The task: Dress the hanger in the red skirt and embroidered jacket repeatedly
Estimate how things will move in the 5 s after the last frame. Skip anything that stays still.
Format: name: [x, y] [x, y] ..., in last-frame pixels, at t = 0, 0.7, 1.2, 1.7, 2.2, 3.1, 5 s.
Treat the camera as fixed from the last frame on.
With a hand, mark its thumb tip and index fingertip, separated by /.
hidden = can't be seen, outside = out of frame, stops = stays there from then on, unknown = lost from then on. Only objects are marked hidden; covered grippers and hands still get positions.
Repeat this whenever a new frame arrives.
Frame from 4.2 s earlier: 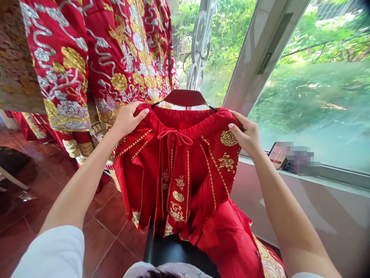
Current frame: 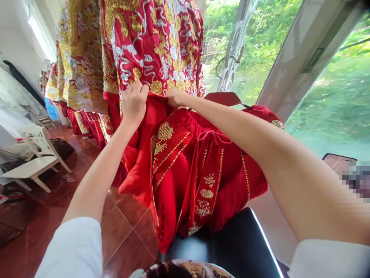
red jacket with gold phoenix embroidery: [145, 147] [168, 131] [178, 161] [179, 159] [177, 153] [180, 151] [188, 157]
left hand: [147, 95]/[148, 93] [175, 102]/[174, 103] [194, 115]/[190, 120] [181, 116]/[178, 118] [196, 110]/[188, 110] [200, 110]/[198, 110] [241, 89]/[243, 81]

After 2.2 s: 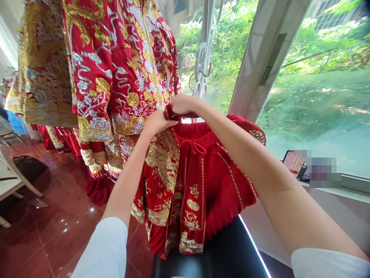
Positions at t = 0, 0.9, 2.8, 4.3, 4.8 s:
red jacket with gold phoenix embroidery: [159, 166] [162, 164] [172, 168] [170, 162] [170, 160]
left hand: [174, 121]/[167, 122] [178, 121]/[177, 122] [213, 101]/[213, 94] [210, 98]/[211, 98] [209, 98]/[212, 98]
right hand: [174, 109]/[171, 112] [192, 120]/[198, 110] [208, 107]/[209, 109] [214, 116]/[215, 116] [234, 107]/[228, 107]

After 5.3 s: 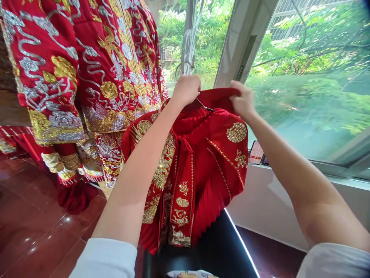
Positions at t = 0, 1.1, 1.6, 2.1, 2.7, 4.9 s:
red jacket with gold phoenix embroidery: [159, 162] [185, 143] [185, 161] [184, 157] [183, 166] [180, 148]
left hand: [195, 92]/[198, 92] [220, 134]/[228, 119] [170, 120]/[174, 117] [162, 89]/[154, 103] [164, 128]/[155, 116] [146, 207]/[148, 213]
right hand: [231, 100]/[223, 102] [287, 98]/[287, 86] [220, 124]/[224, 102] [202, 91]/[211, 102] [209, 133]/[212, 123] [203, 212]/[212, 211]

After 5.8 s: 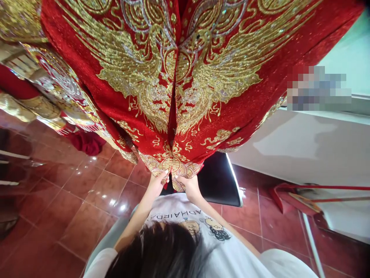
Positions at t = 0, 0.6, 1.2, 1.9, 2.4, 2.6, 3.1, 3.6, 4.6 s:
red jacket with gold phoenix embroidery: [176, 89] [177, 89] [176, 90] [177, 86] [178, 84] [179, 83] [177, 85] [178, 91] [174, 103]
right hand: [175, 175]/[178, 169] [177, 170]/[179, 164] [176, 174]/[179, 167] [169, 177]/[171, 181] [168, 169]/[169, 176] [168, 168]/[167, 173] [165, 166]/[164, 169] [166, 156]/[165, 162] outside

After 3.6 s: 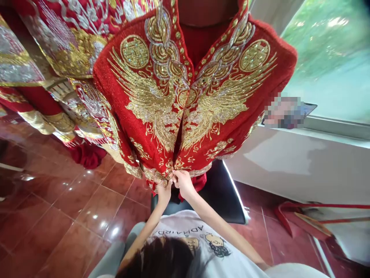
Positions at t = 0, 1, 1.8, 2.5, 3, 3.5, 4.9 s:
red jacket with gold phoenix embroidery: [184, 112] [184, 122] [186, 121] [190, 124] [198, 119] [211, 110] hidden
right hand: [174, 168]/[172, 174] [270, 37]/[272, 20] [317, 45]/[294, 55] [191, 68]/[197, 75] [178, 143]/[189, 143] [234, 154]/[251, 147] [243, 164]/[244, 165]

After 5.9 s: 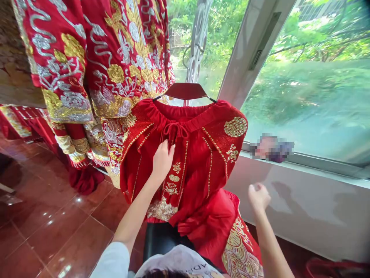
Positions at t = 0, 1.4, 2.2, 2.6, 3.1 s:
red skirt with gold trim and drawstring: [180, 162] [179, 179] [180, 169] [182, 169] [181, 177]
left hand: [165, 156]/[164, 150] [164, 164]/[157, 168] [167, 151]/[166, 147] [167, 151]/[165, 157] [156, 134]/[153, 132]

